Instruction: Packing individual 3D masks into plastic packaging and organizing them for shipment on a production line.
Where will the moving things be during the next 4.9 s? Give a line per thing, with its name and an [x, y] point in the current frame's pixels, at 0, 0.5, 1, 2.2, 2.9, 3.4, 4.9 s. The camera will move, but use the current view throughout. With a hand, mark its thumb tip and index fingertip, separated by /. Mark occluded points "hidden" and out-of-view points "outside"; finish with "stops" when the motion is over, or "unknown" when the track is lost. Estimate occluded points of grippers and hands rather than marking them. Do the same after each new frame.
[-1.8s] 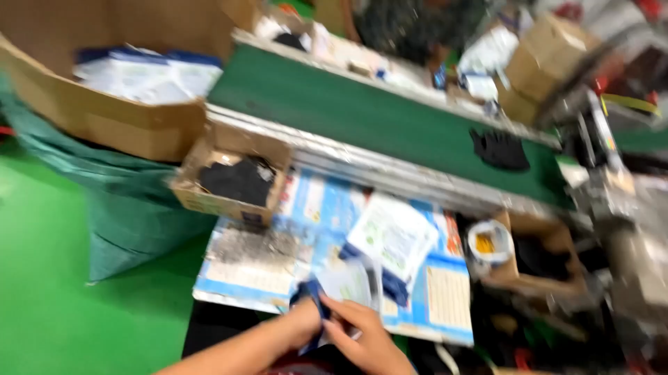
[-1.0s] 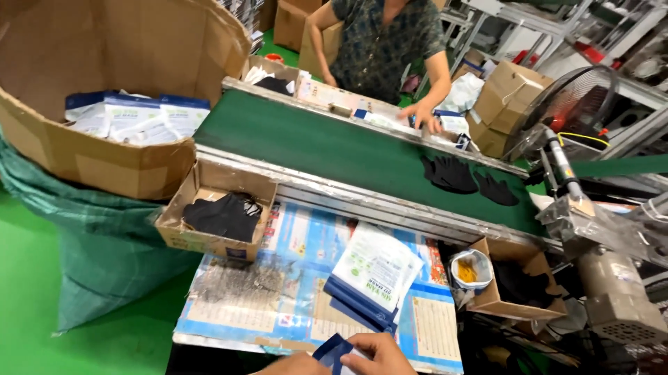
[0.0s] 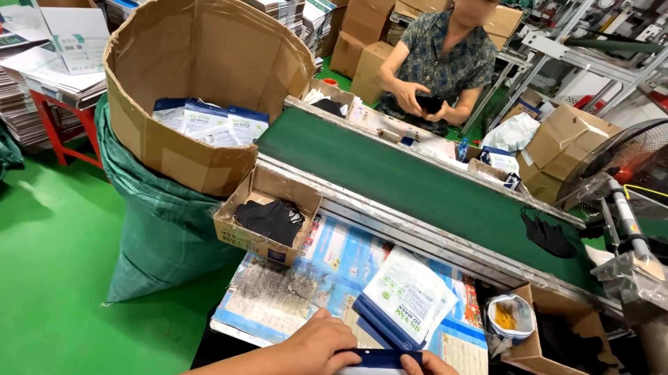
white and blue mask pouch: [380, 364] [366, 361] [389, 359] hidden hidden hidden hidden
bunch of black masks: hidden hidden hidden [577, 211] [577, 211] [577, 211] [374, 258]
left hand: [355, 364]/[345, 358] [354, 361]/[351, 347] [371, 356]/[363, 349] [293, 299]/[295, 278] [286, 306]/[286, 286] [272, 305]/[270, 289] [337, 297]/[338, 233]
right hand: [407, 356]/[404, 357] [376, 359]/[379, 357] [406, 354]/[410, 348] [410, 339]/[427, 332] [409, 339]/[425, 331] [456, 284]/[481, 269] [364, 313]/[378, 269]

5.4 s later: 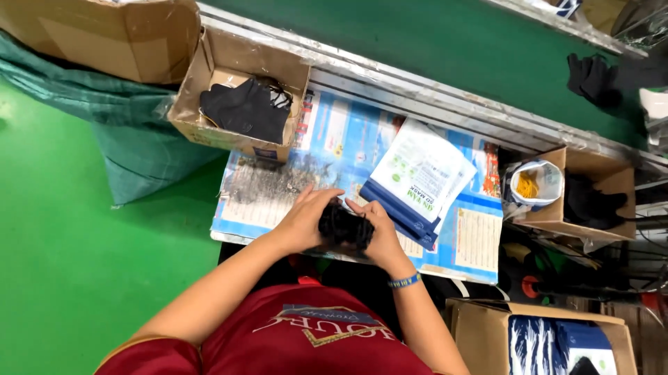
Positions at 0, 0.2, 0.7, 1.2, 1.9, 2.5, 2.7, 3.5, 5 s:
white and blue mask pouch: [417, 175] [417, 175] [417, 175] [418, 180] [407, 173] [405, 182] [409, 186] [371, 263] [398, 270]
bunch of black masks: [344, 226] [347, 235] [365, 238] [369, 267] [366, 270] [361, 238] [352, 239] hidden hidden
left hand: [339, 237]/[342, 192] [334, 227]/[344, 193] [301, 217]/[306, 223] [365, 257]/[368, 240] [365, 261]/[368, 246] [355, 222]/[371, 207] [352, 219]/[370, 203] [346, 272]/[360, 268] [379, 261]/[374, 255]
right hand: [339, 245]/[350, 212] [351, 236]/[352, 213] [399, 223]/[399, 210] [397, 211]/[402, 209] [393, 207]/[396, 200] [394, 208]/[384, 197] [389, 210]/[383, 194] [344, 284]/[345, 239] [412, 260]/[411, 255]

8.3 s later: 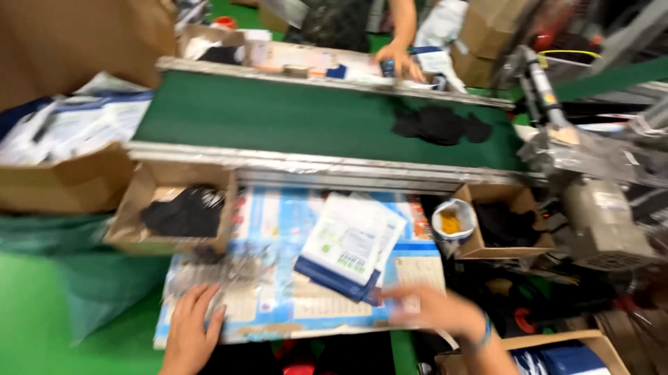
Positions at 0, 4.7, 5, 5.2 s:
bunch of black masks: hidden [451, 105] [433, 123] [363, 119]
right hand: [394, 316]/[381, 293] [382, 184]/[385, 171] [427, 135]/[447, 129] [364, 137]/[380, 133]

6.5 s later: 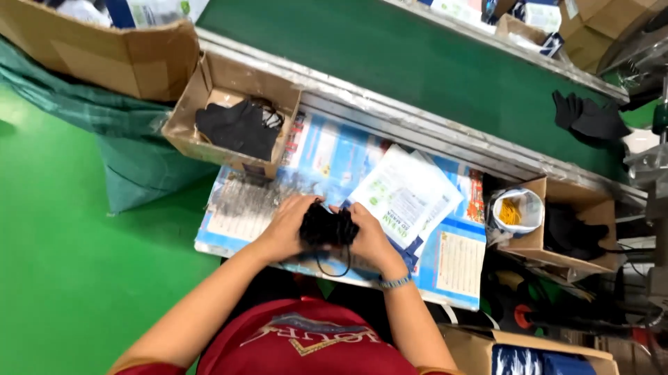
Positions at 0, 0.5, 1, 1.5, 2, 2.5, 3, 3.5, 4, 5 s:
white and blue mask pouch: [400, 198] [400, 198] [400, 198] [393, 189] [392, 189] [393, 189] [398, 196] [380, 197] [380, 236] [374, 266]
bunch of black masks: [328, 227] [328, 238] [334, 275] [342, 280] [341, 282] [343, 284] [347, 269] [331, 227] [327, 226] [329, 248]
left hand: [322, 239]/[321, 194] [316, 258]/[323, 225] [332, 261]/[347, 228] [351, 273]/[353, 255] [357, 274]/[362, 257] [358, 274]/[362, 255] [356, 260]/[355, 243] [345, 212]/[344, 203] [334, 240]/[347, 237] [338, 266]/[348, 264]
right hand: [331, 243]/[331, 210] [330, 263]/[327, 246] [366, 235]/[367, 224] [371, 228]/[377, 227] [380, 223]/[381, 214] [379, 222]/[381, 213] [384, 212]/[375, 204] [353, 231]/[360, 206] [341, 250]/[348, 219] [337, 281]/[348, 240]

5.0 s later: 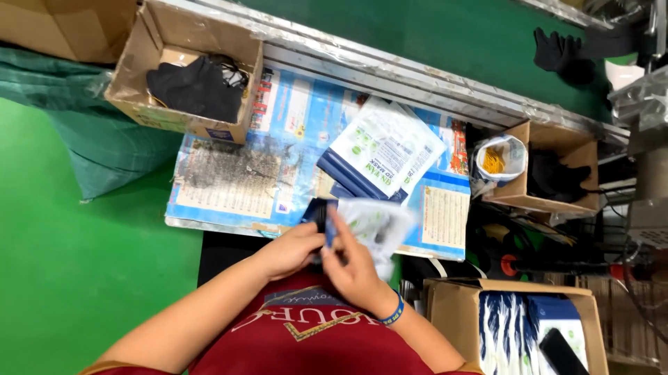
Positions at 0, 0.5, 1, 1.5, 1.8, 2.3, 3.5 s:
white and blue mask pouch: [365, 231] [358, 264] [355, 262] [358, 196] hidden hidden hidden
stack of empty mask pouches: [381, 154] [381, 154] [381, 154] [381, 154] [381, 154] [402, 174] [393, 179]
left hand: [328, 235]/[339, 233] [341, 269]/[342, 265] [348, 250]/[342, 241] [306, 156]/[305, 167] [270, 151]/[268, 129] [341, 177]/[339, 147] [291, 174]/[290, 157]
right hand: [329, 249]/[337, 206] [350, 265]/[352, 226] [371, 246]/[367, 239] [458, 216]/[446, 209] [423, 214]/[437, 202] [405, 212]/[418, 200] [395, 207]/[428, 183]

